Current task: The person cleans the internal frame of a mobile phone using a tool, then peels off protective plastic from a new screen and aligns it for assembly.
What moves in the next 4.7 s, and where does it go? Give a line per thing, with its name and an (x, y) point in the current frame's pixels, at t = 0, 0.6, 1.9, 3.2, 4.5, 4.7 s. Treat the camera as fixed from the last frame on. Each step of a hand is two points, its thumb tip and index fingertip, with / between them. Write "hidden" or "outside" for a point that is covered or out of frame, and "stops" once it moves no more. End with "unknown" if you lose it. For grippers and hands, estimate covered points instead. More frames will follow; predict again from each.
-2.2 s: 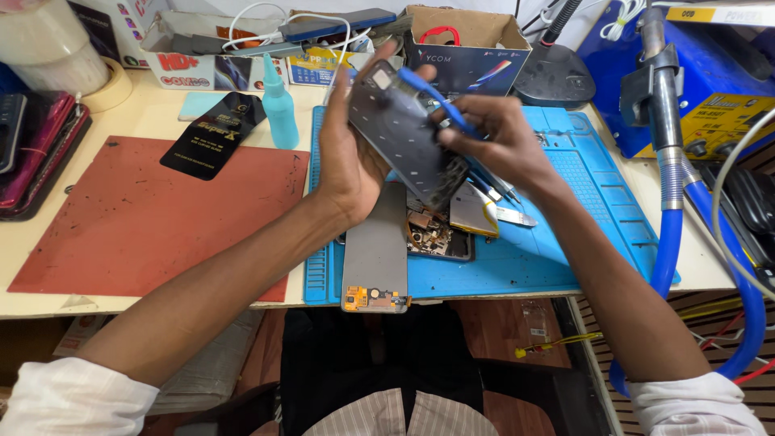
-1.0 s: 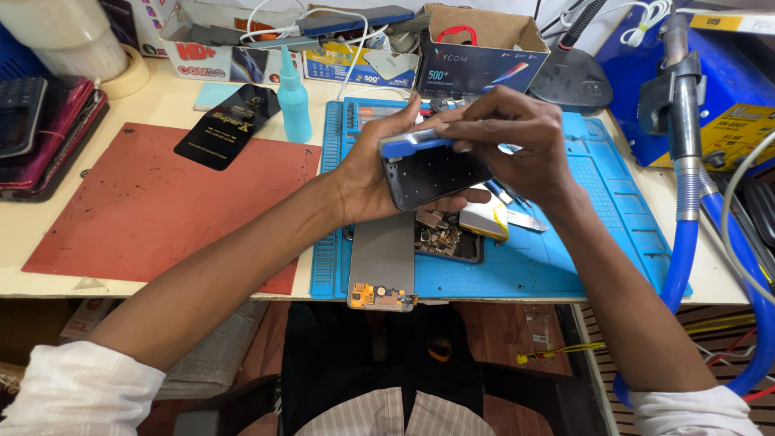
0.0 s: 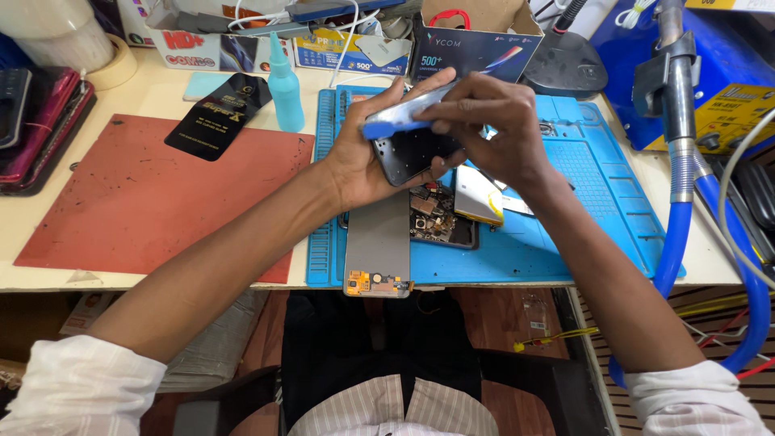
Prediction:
dark phone internal frame: (418, 137) (420, 132) (415, 126) (416, 163) (396, 155) (403, 163)
blue cleaning brush: (418, 124) (475, 90) (474, 92) (463, 94) (459, 93) (434, 92)
left hand: (399, 71)/(451, 68) (402, 73)/(442, 62) (400, 83)/(440, 84) (394, 71)/(448, 81) (348, 70)/(426, 93) (355, 71)/(430, 100)
right hand: (452, 118)/(436, 110) (486, 86)/(474, 78) (483, 99)/(473, 86) (476, 98)/(468, 83) (467, 96)/(460, 83) (455, 96)/(450, 83)

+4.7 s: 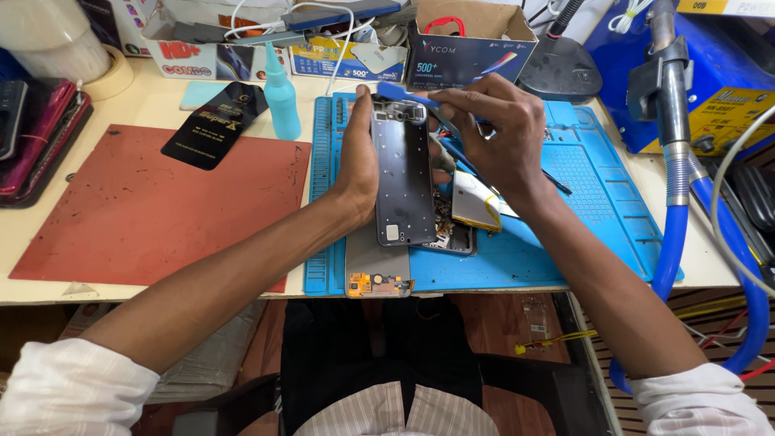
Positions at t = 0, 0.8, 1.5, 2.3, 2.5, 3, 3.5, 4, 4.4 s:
dark phone internal frame: (402, 173) (389, 158) (439, 143) (417, 163) (408, 158) (409, 159) (410, 158) (407, 155) (405, 149)
blue cleaning brush: (431, 104) (474, 98) (469, 91) (476, 83) (448, 108) (390, 166) (403, 147) (449, 112) (450, 113)
left hand: (354, 85)/(427, 112) (333, 83)/(404, 82) (368, 64)/(449, 90) (410, 117)/(458, 111) (409, 96)/(448, 104) (400, 93)/(445, 89) (401, 99)/(438, 87) (393, 98)/(427, 80) (390, 95)/(423, 80)
right hand: (451, 108)/(446, 95) (480, 100)/(478, 89) (471, 128)/(467, 118) (473, 95)/(468, 89) (464, 114)/(460, 86) (432, 167)/(406, 157) (446, 144)/(420, 134) (477, 111)/(451, 100) (477, 110)/(459, 102)

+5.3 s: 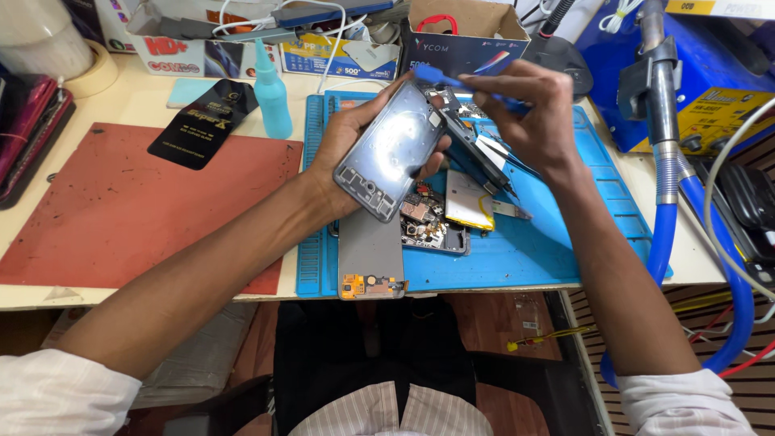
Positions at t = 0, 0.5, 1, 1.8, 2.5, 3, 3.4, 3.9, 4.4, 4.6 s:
dark phone internal frame: (391, 149) (390, 154) (384, 149) (384, 157) (397, 174) (393, 155) (377, 131) (378, 130) (382, 135) (389, 154)
blue cleaning brush: (466, 86) (444, 101) (472, 87) (518, 151) stops
small greenish-beige cloth: hidden (432, 163) (432, 163) (460, 103) (409, 102) (392, 141) (368, 191) (358, 198) (397, 219) (421, 100)
left hand: (387, 87)/(423, 75) (368, 77)/(414, 80) (356, 78)/(402, 73) (355, 67)/(412, 83) (373, 79)/(424, 118) (364, 65)/(420, 91) (335, 47)/(395, 62) (333, 46)/(393, 56) (344, 48)/(403, 61) (362, 61)/(423, 85)
right hand: (473, 102)/(462, 83) (459, 110)/(449, 89) (478, 98)/(474, 76) (463, 103)/(464, 85) (405, 101)/(403, 75) (415, 138)/(406, 136) (386, 187)/(367, 194) (409, 198)/(370, 202) (425, 199)/(401, 203) (445, 92)/(428, 86)

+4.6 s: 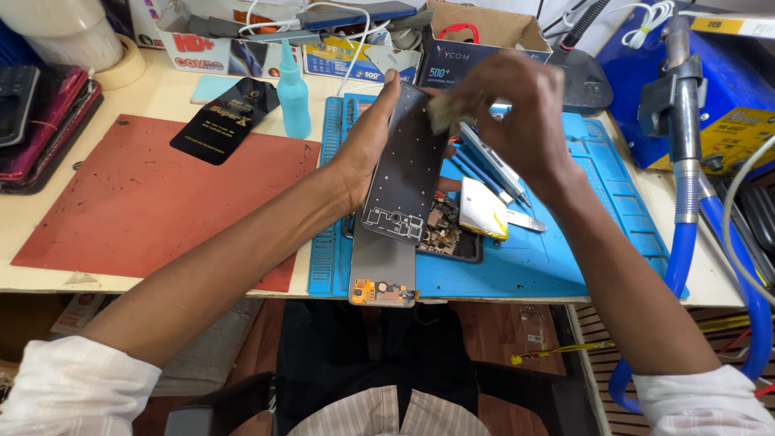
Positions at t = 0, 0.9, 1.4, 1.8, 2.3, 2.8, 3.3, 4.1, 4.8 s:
dark phone internal frame: (407, 163) (423, 151) (404, 165) (401, 238) (406, 297) (373, 201) (334, 160) (332, 204) (349, 203)
small greenish-beige cloth: (443, 113) (386, 220) (473, 131) stops
grey replacement screen with orange circuit: (383, 260) (383, 260) (383, 260) (383, 260) (383, 260) (383, 260) (383, 260) (382, 257) (399, 257)
left hand: (386, 72)/(444, 97) (410, 78)/(463, 99) (376, 65)/(435, 76) (388, 83)/(444, 95) (396, 76)/(457, 100) (359, 53)/(419, 74) (350, 33)/(408, 64) (393, 132)/(382, 121) (401, 139)/(395, 137)
right hand: (466, 105)/(451, 99) (419, 182)/(407, 177) (479, 114)/(471, 99) (466, 301)/(458, 302) (416, 334)/(414, 331) (460, 247)/(450, 228) (376, 286)/(409, 216) (396, 194)/(410, 186) (424, 186)/(433, 193)

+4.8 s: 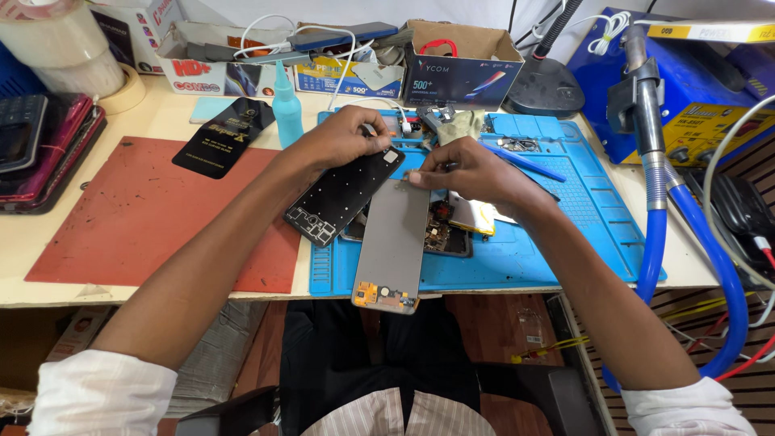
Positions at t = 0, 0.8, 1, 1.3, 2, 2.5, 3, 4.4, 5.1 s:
dark phone internal frame: (344, 191) (337, 198) (327, 225) stops
grey replacement screen with orange circuit: (392, 245) (402, 232) (405, 213) (404, 195) (377, 160) (372, 148) (375, 138) (386, 149) (384, 153)
clear protective plastic film: hidden hidden (456, 189) (457, 192) (429, 203) (423, 205) (414, 222) stops
left hand: (389, 142)/(383, 141) (385, 148)/(382, 144) (400, 135)/(390, 136) (417, 149)/(416, 149) (394, 112)/(409, 124) (360, 70)/(410, 86) (375, 72)/(419, 60) (368, 68)/(428, 73) (351, 66)/(425, 79)
right hand: (413, 183)/(422, 191) (427, 163)/(433, 181) (439, 147)/(441, 168) (449, 141)/(446, 155) (441, 193)/(437, 178) (439, 203)/(439, 176) (428, 202)/(429, 160) (404, 205)/(389, 122) (424, 149)/(411, 83)

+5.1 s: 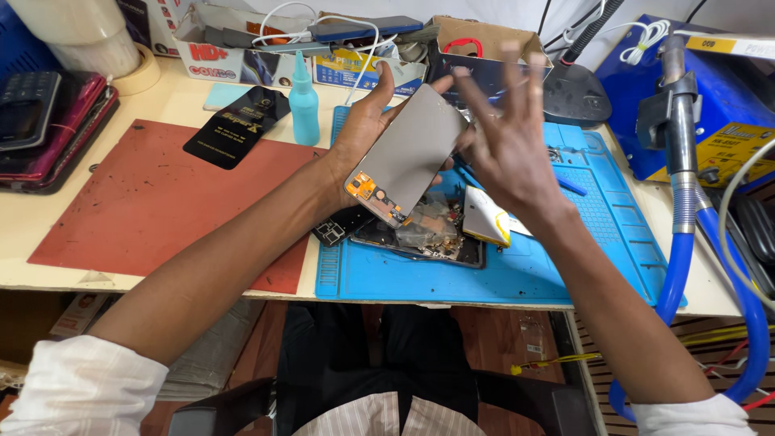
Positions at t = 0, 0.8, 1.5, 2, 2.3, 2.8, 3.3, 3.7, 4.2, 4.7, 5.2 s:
left hand: (379, 62)/(454, 80) (389, 64)/(446, 65) (387, 66)/(445, 69) (380, 63)/(451, 87) (361, 66)/(452, 93) (375, 66)/(462, 94) (377, 70)/(457, 97) (375, 62)/(461, 88) (397, 74)/(461, 92) (395, 74)/(452, 79) (379, 72)/(424, 73)
right hand: (449, 154)/(439, 83) (468, 183)/(442, 126) (447, 226)/(409, 165) (431, 178)/(421, 113) (416, 216)/(394, 153) (457, 155)/(447, 89) (453, 186)/(439, 112) (448, 174)/(445, 103) (465, 151)/(472, 100) (428, 194)/(476, 73) (458, 147)/(441, 141)

